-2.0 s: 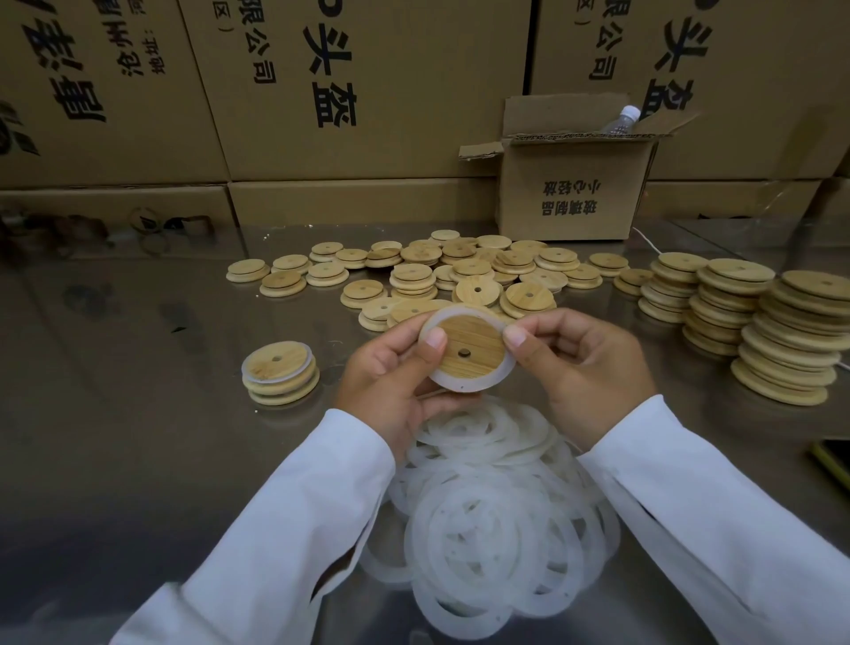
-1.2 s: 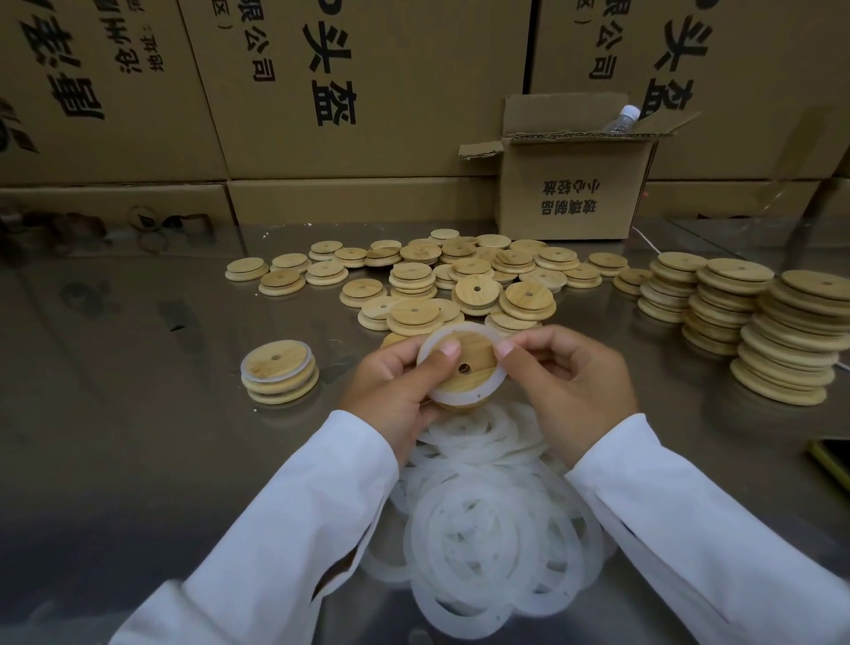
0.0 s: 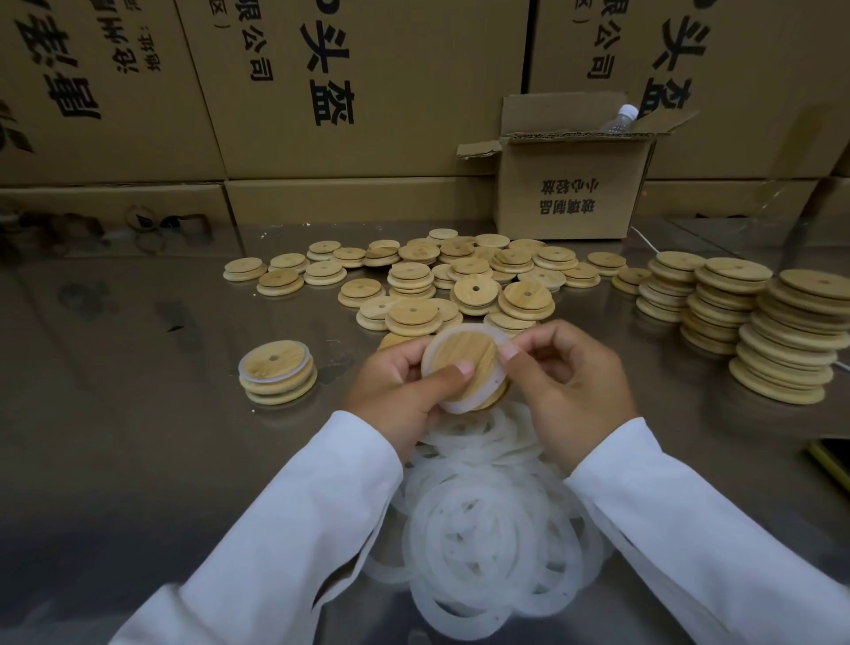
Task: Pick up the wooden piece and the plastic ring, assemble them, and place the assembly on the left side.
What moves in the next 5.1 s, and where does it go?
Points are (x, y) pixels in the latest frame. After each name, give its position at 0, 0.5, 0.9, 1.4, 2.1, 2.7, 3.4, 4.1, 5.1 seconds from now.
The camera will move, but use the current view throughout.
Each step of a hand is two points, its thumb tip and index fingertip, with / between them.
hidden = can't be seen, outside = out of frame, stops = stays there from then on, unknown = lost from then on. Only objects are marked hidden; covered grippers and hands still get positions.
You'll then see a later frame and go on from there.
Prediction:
round wooden lid with hole: (466, 368) (456, 357) (453, 361) (458, 375) (462, 368) (463, 373) (461, 360) (459, 361) (455, 352)
translucent white plastic ring: (466, 367) (456, 356) (453, 361) (462, 375) (463, 368) (467, 375) (462, 360) (459, 361) (456, 352)
left hand: (471, 370)/(477, 344) (455, 343)/(467, 328) (459, 348)/(464, 336) (471, 362)/(473, 346) (463, 353)/(471, 338) (477, 367)/(478, 357) (455, 350)/(470, 336) (466, 356)/(469, 341) (454, 342)/(461, 328)
right hand: (496, 343)/(502, 353) (493, 336)/(498, 350) (480, 348)/(488, 348) (487, 351)/(493, 360) (497, 344)/(501, 353) (497, 348)/(501, 362) (496, 339)/(498, 351) (490, 348)/(496, 350) (495, 348)/(500, 360)

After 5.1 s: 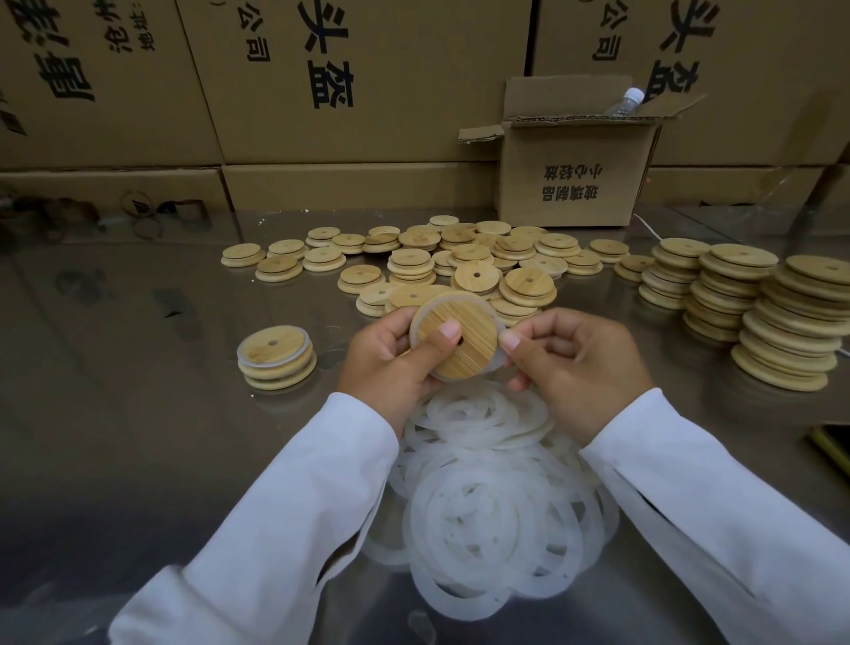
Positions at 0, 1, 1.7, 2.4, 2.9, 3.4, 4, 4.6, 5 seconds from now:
round wooden lid with hole: (456, 336) (451, 331) (452, 336) (254, 305) (276, 335) stops
translucent white plastic ring: (457, 336) (453, 331) (452, 338) (254, 305) (276, 333) stops
left hand: (455, 326)/(462, 312) (450, 317)/(457, 308) (450, 325)/(460, 317) (243, 286)/(217, 290) (251, 325)/(219, 331) (384, 341)/(390, 329) (372, 309)/(359, 315) (402, 321)/(412, 312) (397, 319)/(407, 315)
right hand: (497, 332)/(501, 344) (486, 348)/(486, 335) (483, 352)/(486, 337) (510, 343)/(510, 325) (514, 341)/(515, 320) (397, 339)/(415, 321) (385, 353)/(387, 287) (478, 384)/(478, 389) (474, 389)/(480, 394)

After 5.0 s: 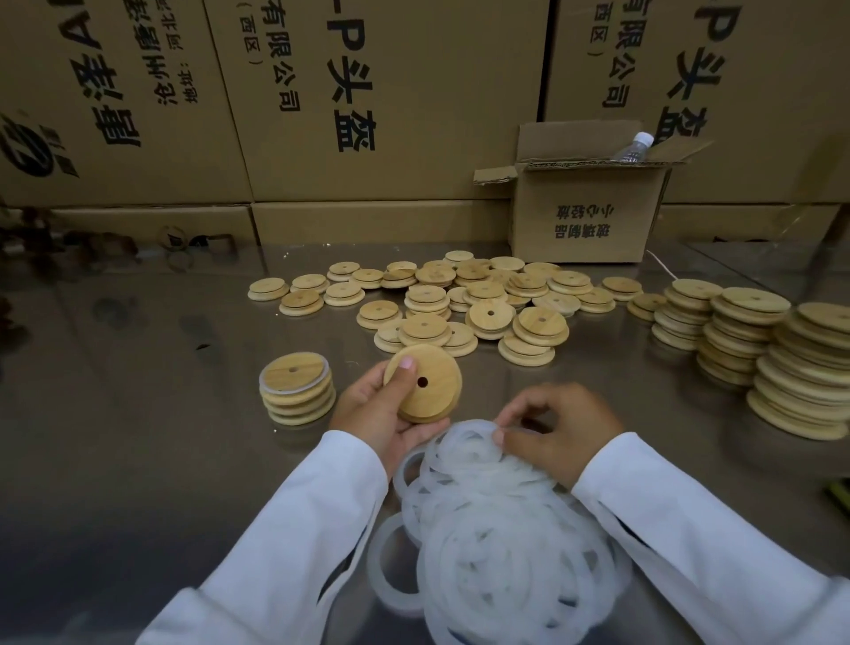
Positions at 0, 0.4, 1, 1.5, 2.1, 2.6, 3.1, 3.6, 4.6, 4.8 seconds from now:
round wooden lid with hole: (422, 383) (428, 380) (441, 388) (471, 401) (476, 399) (468, 387) (475, 392) (464, 389) (462, 409) (461, 398)
translucent white plastic ring: (467, 446) (480, 438) (472, 390) (472, 394) (476, 393) (469, 384) (474, 388) (465, 390) (465, 410) (464, 400)
left hand: (414, 360)/(424, 356) (417, 356)/(428, 353) (425, 351)/(448, 357) (465, 379)/(483, 367) (462, 375)/(485, 362) (452, 366)/(472, 353) (472, 394)/(474, 360) (463, 377)/(471, 364) (471, 390)/(472, 376) (463, 380)/(468, 364)
right hand: (488, 430)/(494, 436) (501, 398)/(503, 409) (494, 364)/(497, 371) (495, 362)/(500, 377) (498, 361)/(505, 374) (498, 359)/(501, 368) (502, 367)/(504, 373) (493, 365)/(496, 374) (483, 381)/(489, 390) (488, 375)/(495, 385)

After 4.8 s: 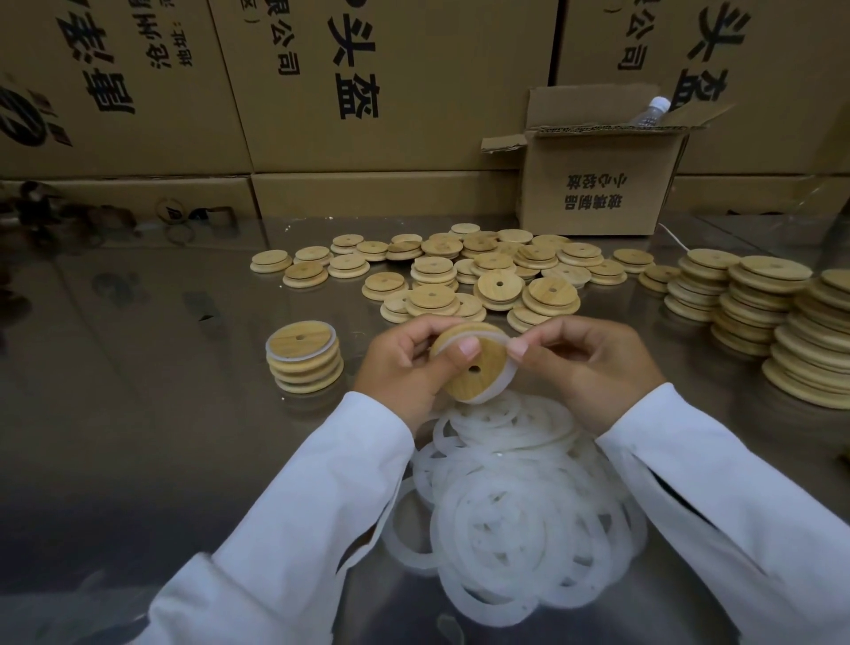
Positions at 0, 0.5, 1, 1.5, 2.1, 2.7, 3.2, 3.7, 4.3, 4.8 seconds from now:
round wooden lid with hole: (473, 363) (476, 370) (473, 365) (470, 357) (469, 354) (466, 361) (464, 357) (471, 381) (468, 366) (460, 365)
translucent white plastic ring: (475, 366) (477, 371) (475, 365) (473, 357) (470, 354) (469, 363) (465, 357) (472, 384) (470, 369) (461, 366)
left hand: (475, 346)/(480, 329) (483, 354)/(484, 339) (484, 346)/(482, 335) (466, 337)/(468, 324) (467, 335)/(463, 322) (477, 347)/(486, 338) (482, 336)/(478, 331) (482, 353)/(485, 345) (478, 345)/(480, 332) (471, 338)/(469, 329)
right hand: (501, 340)/(508, 349) (497, 342)/(507, 345) (503, 341)/(508, 356) (508, 338)/(511, 355) (500, 344)/(507, 353) (502, 343)/(509, 359) (499, 339)/(500, 349) (492, 354)/(500, 359) (496, 348)/(503, 352) (495, 367)/(496, 353)

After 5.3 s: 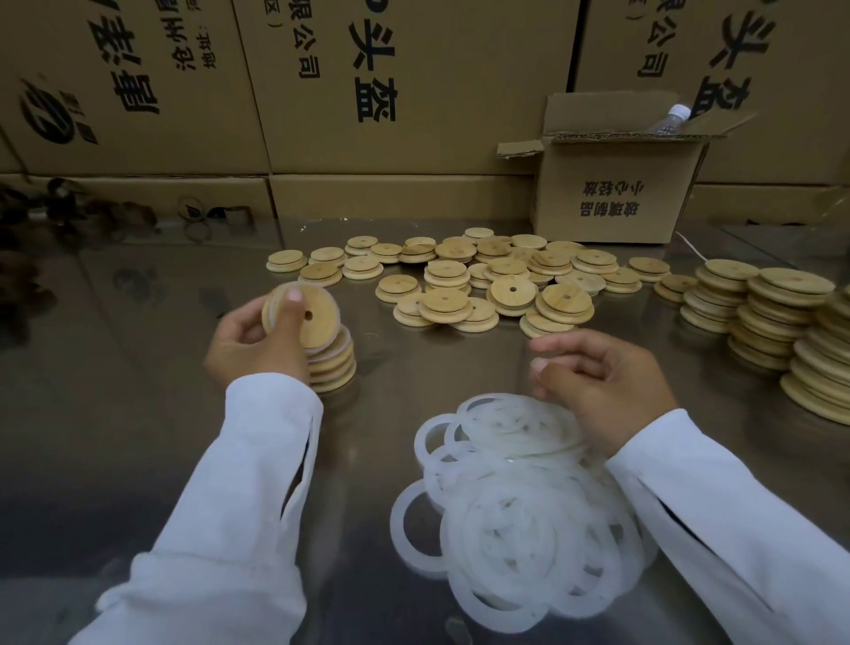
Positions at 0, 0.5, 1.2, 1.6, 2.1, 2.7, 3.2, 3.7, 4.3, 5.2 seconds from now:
round wooden lid with hole: (303, 317) (308, 322) (314, 330) stops
translucent white plastic ring: (301, 318) (307, 323) (315, 330) stops
round wooden lid with hole: (564, 302) (564, 302) (566, 298) (532, 296) (454, 351) (444, 355) (464, 362) (510, 389) (509, 385) (496, 358)
translucent white plastic ring: hidden hidden hidden hidden hidden (493, 404) (513, 377) (511, 375) (507, 374) (495, 354)
left hand: (292, 285)/(277, 290) (311, 275)/(291, 269) (513, 385)/(520, 375) (459, 310)/(491, 332) (428, 329)/(436, 329) (418, 343)/(424, 340) (440, 344)/(455, 333) (495, 363)/(510, 343) (487, 360)/(509, 336) (466, 338)/(487, 314)
right hand: (529, 362)/(524, 344) (564, 341)/(567, 324) (550, 306)/(580, 283) (512, 324)/(551, 250) (504, 385)/(514, 369) (518, 398)/(517, 398) (534, 355)/(537, 346) (529, 344)/(534, 335) (532, 345)/(534, 350) (526, 341)/(534, 350)

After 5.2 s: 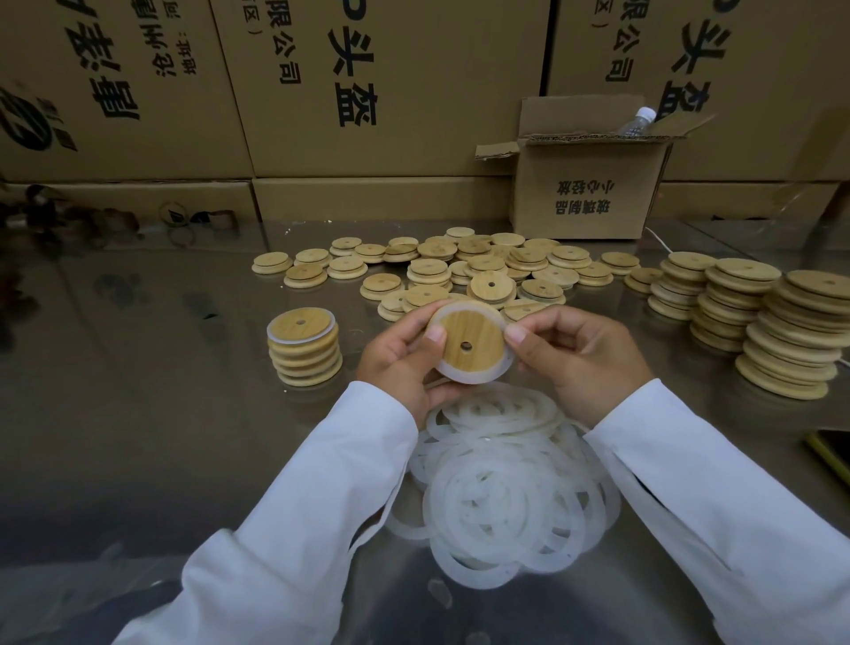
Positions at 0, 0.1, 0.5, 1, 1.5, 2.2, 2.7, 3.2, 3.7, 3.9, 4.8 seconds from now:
round wooden lid with hole: (469, 343) (468, 342) (474, 340) (473, 379) (471, 353) (475, 359) (473, 361) (473, 362) (474, 380) (476, 379) (474, 369)
translucent white plastic ring: (470, 342) (470, 340) (474, 335) (473, 376) (471, 356) (475, 359) (474, 364) (474, 365) (475, 381) (477, 380) (474, 370)
left hand: (444, 328)/(462, 305) (444, 326)/(460, 303) (450, 327)/(463, 306) (472, 355)/(479, 342) (475, 336)/(472, 318) (472, 345)/(471, 328) (474, 346)/(478, 330) (472, 345)/(474, 331) (476, 352)/(482, 342) (475, 349)/(485, 341) (468, 350)/(472, 336)
right hand: (497, 328)/(504, 336) (499, 328)/(505, 335) (500, 331)/(507, 326) (492, 349)/(495, 351) (502, 331)/(506, 339) (501, 340)/(506, 346) (501, 336)/(505, 347) (496, 342)/(502, 346) (494, 349)/(496, 360) (502, 352)/(503, 365) (497, 345)/(499, 350)

